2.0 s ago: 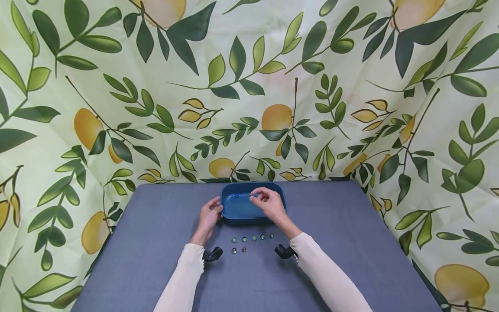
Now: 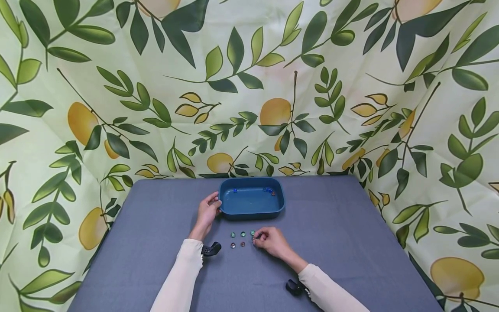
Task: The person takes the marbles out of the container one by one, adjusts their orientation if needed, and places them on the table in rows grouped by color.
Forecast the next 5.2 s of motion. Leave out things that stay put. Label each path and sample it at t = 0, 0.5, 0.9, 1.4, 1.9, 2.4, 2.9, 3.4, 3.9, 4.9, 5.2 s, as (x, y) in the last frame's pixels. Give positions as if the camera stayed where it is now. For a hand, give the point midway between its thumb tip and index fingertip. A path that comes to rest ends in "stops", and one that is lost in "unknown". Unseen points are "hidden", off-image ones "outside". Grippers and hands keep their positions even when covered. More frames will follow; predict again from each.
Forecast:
right hand: (256, 243) (256, 245) (256, 245) (263, 234) (270, 216) (274, 204) (269, 192) (259, 186) (247, 190) (233, 192) (231, 192)

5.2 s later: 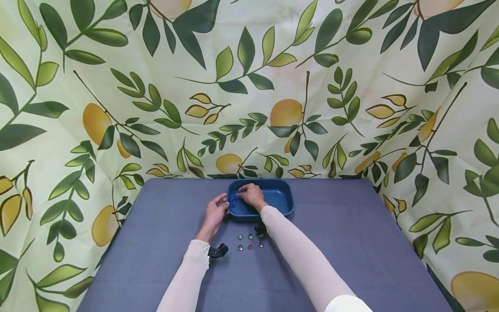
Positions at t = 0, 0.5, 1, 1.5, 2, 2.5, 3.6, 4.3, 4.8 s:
reddish-brown glass marble: hidden (236, 195) (238, 194) (241, 189) (249, 184) (258, 195) (276, 225) (272, 237) (270, 242)
right hand: (239, 194) (238, 195) (239, 195) (243, 189) (250, 186) (260, 196) (278, 228) (275, 242) (273, 246)

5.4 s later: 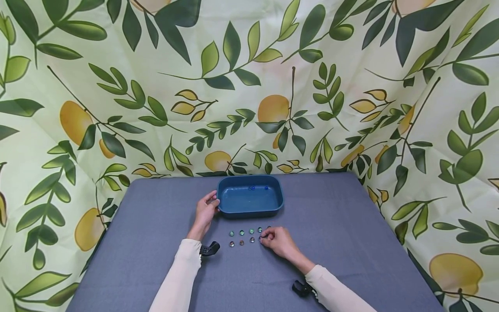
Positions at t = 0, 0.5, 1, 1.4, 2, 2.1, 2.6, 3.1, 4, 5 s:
right hand: (263, 242) (267, 236) (267, 233) (268, 231) (266, 227) (266, 226) (264, 220) (261, 209) (250, 190) (247, 186)

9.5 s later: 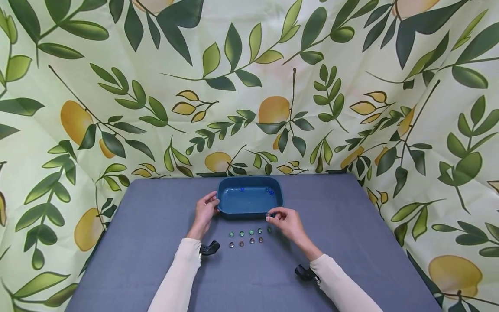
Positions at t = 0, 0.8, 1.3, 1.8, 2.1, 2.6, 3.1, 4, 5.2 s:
reddish-brown glass marble: (267, 217) (269, 235) stops
right hand: (270, 219) (270, 239) (271, 242) (272, 239) (276, 227) (273, 201) (259, 185) (245, 184) (244, 192)

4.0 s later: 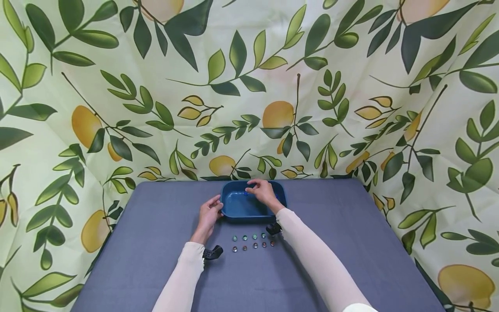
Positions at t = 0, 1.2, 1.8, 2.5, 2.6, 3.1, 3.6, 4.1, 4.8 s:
blue glass marble: (249, 192) (248, 196) (247, 192) (252, 198) (252, 201) (253, 217) (247, 238) (240, 251) (236, 258)
right hand: (248, 188) (248, 196) (247, 192) (253, 198) (253, 202) (254, 219) (248, 241) (241, 255) (238, 261)

